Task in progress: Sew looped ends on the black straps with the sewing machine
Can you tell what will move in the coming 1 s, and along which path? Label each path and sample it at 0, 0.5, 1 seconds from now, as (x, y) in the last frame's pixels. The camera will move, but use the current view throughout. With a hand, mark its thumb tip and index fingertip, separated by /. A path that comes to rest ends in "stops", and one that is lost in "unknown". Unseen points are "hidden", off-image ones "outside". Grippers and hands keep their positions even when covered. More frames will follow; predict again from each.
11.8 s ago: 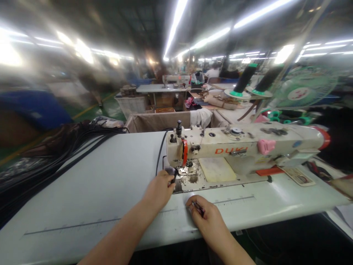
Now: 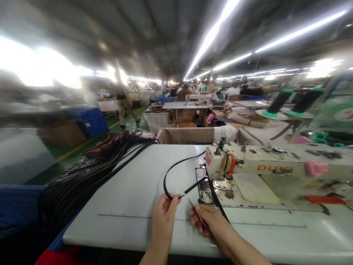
left hand: (176, 195)/(176, 196) (176, 201)/(174, 200) (178, 205)/(176, 204)

